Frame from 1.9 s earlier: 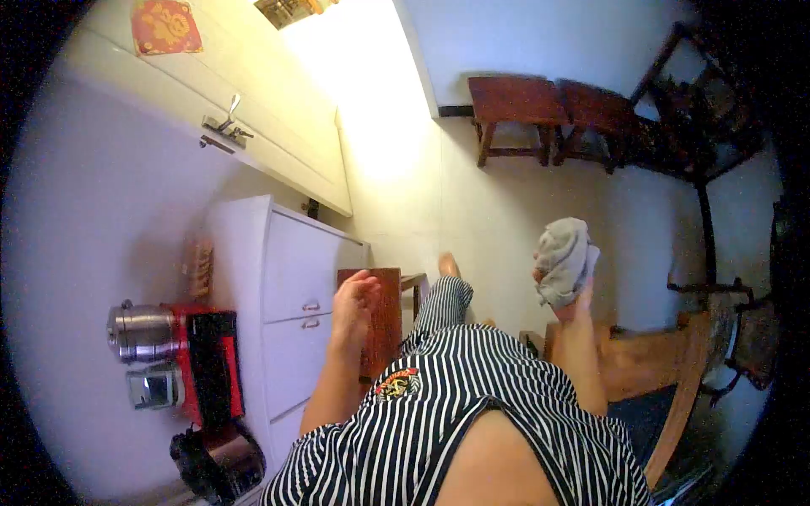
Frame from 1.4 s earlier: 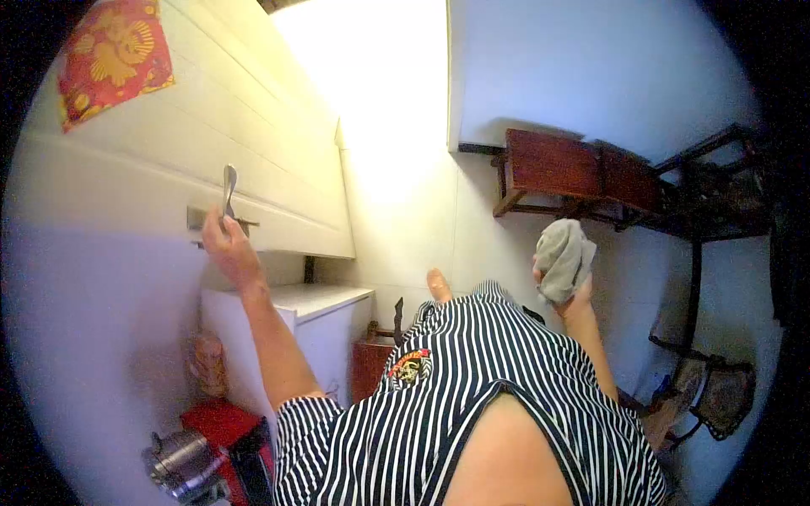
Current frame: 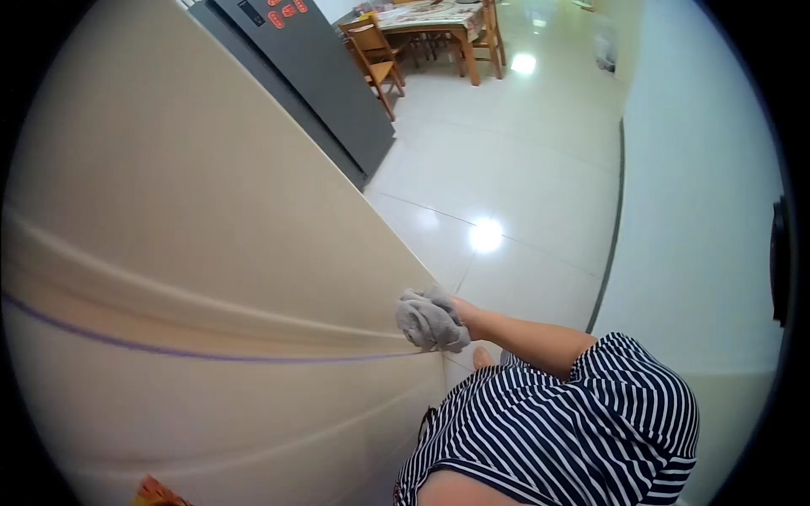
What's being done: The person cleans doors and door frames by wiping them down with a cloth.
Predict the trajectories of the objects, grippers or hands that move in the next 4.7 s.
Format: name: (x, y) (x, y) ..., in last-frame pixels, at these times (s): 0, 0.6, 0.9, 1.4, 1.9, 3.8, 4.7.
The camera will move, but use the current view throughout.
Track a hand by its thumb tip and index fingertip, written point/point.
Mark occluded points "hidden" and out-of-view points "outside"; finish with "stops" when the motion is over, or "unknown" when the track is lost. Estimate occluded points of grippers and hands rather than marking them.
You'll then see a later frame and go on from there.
grey cleaning cloth: (430, 319) (415, 364) (420, 406) (468, 456) (501, 478) hidden hidden
cream door with red decoration: (240, 436) outside outside outside outside hidden hidden
left hand: (347, 471)/(340, 472) (392, 505)/(382, 504) outside outside outside outside outside
right hand: (418, 318)/(407, 311) (393, 349)/(389, 373) (410, 383)/(416, 408) (442, 451)/(454, 471) (475, 481)/(490, 493) unknown

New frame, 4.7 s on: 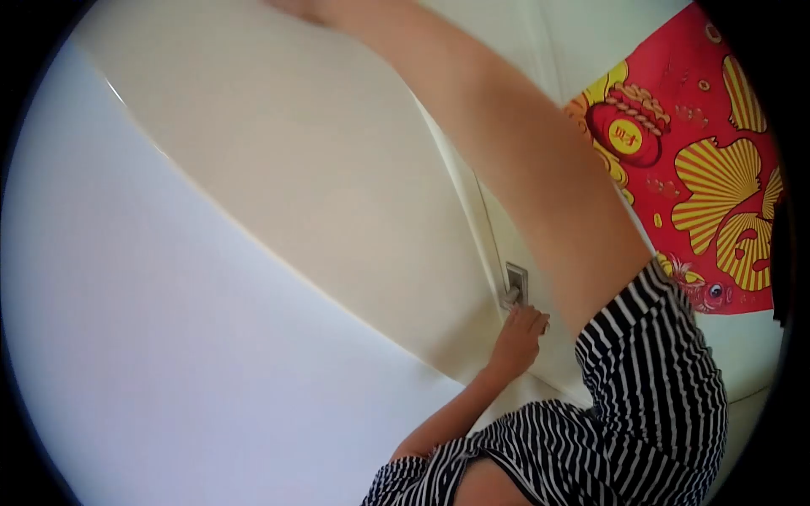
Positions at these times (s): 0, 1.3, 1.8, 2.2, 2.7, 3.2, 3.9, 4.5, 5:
grey cleaning cloth: hidden (404, 188) hidden hidden (205, 91) (328, 189) hidden (431, 313) outside
left hand: (534, 337)/(545, 316) (382, 319)/(402, 303) (381, 318)/(397, 308) (395, 297)/(401, 285) (390, 312)/(403, 305) (383, 332)/(387, 325) (402, 312)/(410, 307) (395, 394)/(403, 396) (410, 425)/(410, 417)
right hand: outside (417, 220)/(405, 202) unknown

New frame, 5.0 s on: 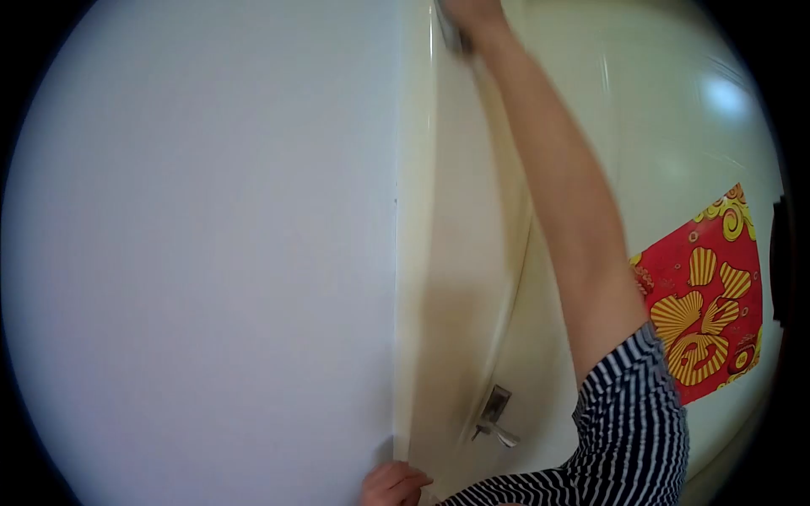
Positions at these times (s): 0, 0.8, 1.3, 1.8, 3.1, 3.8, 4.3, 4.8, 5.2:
grey cleaning cloth: (452, 28) (405, 413) (434, 270) hidden hidden (399, 461) (403, 28) (424, 361) (424, 439)
left hand: (421, 490)/(423, 483) outside outside unknown
right hand: outside (396, 426)/(394, 424) (404, 273)/(422, 223) unknown

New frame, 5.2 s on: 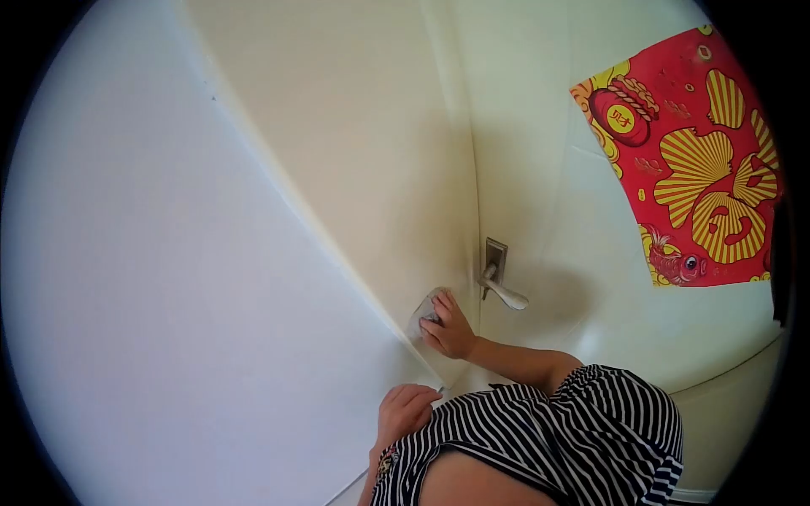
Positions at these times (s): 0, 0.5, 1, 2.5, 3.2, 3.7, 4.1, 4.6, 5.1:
grey cleaning cloth: (427, 316) (308, 40) (360, 86) hidden (467, 309) (504, 316) (527, 188) outside outside
right hand: (422, 332)/(414, 317) (220, 39)/(198, 3) outside unknown

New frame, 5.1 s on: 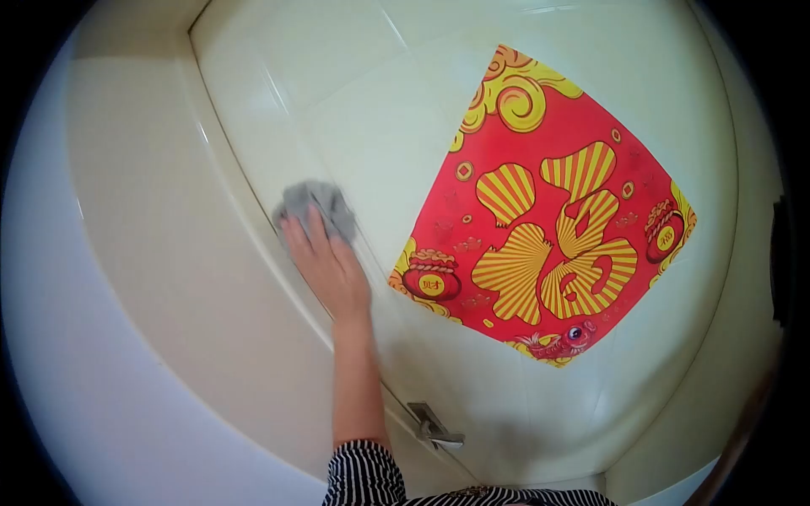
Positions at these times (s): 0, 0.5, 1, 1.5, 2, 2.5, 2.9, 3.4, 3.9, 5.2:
grey cleaning cloth: (315, 209) (247, 23) (220, 31) outside outside (213, 23) outside outside outside outside
left hand: (331, 238)/(311, 210) (263, 31)/(249, 18) (224, 42)/(214, 32) outside unknown

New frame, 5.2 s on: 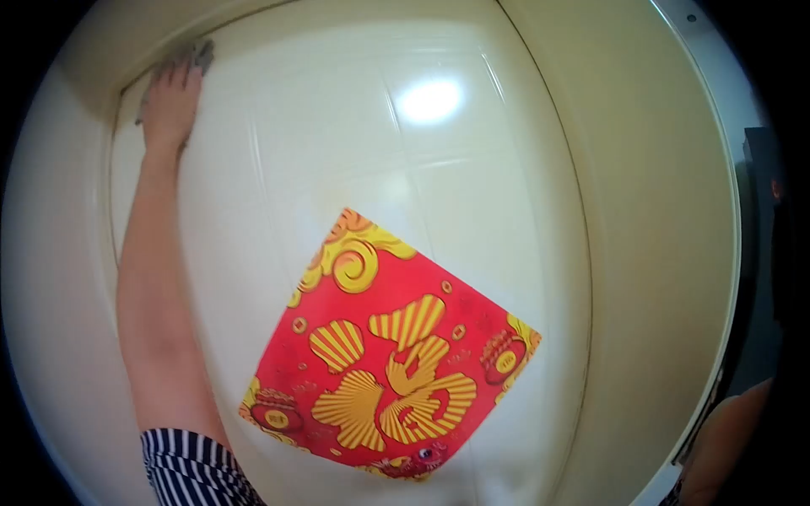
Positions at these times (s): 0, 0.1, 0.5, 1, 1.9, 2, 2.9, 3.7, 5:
grey cleaning cloth: (187, 61) (199, 60) (148, 94) (317, 6) (145, 90) (145, 90) (449, 18) (156, 86) outside
left hand: (200, 73)/(188, 56) (202, 73)/(191, 54) (152, 97)/(142, 91) (346, 19)/(330, 3) (155, 104)/(147, 92) (149, 98)/(140, 89) (474, 29)/(454, 8) (174, 77)/(153, 74) (342, 17)/outside

